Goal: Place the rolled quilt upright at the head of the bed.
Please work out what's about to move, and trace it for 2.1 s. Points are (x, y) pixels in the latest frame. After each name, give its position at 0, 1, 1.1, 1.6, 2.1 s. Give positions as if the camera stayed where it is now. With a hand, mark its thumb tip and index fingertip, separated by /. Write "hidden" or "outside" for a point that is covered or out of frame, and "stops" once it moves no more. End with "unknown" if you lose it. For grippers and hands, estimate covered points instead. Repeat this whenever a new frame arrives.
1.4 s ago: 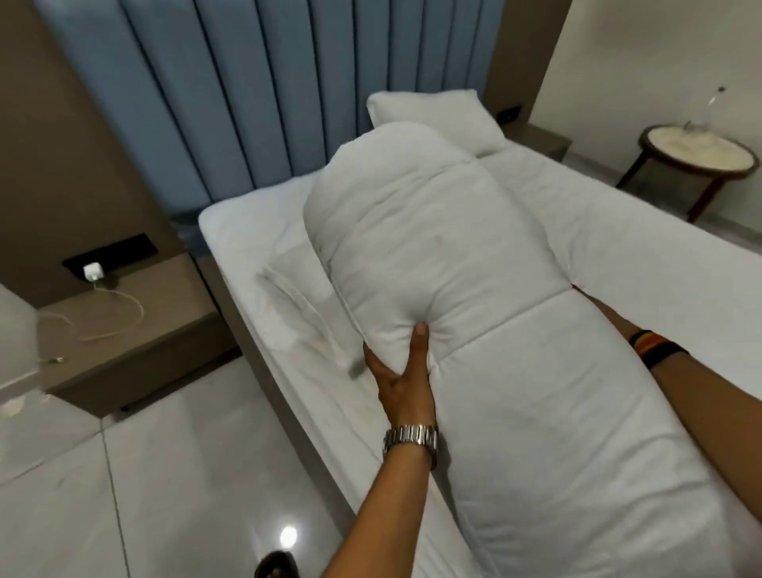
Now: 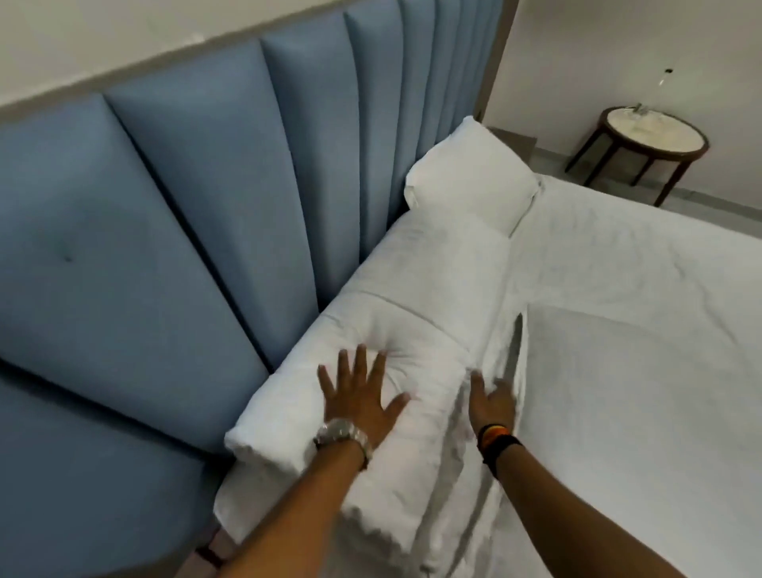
rolled white quilt: (387, 334) (444, 373) stops
white striped pillow: (625, 435) (648, 497) (665, 510) outside (440, 359)
left hand: (407, 387)/(380, 352) (575, 473)/(538, 439) (583, 477)/(537, 446) (759, 374)/(689, 339) (403, 263)/(360, 247)
right hand: (473, 372)/(493, 386) (722, 523)/(755, 520) (731, 536)/(760, 529) outside (488, 367)/(513, 334)

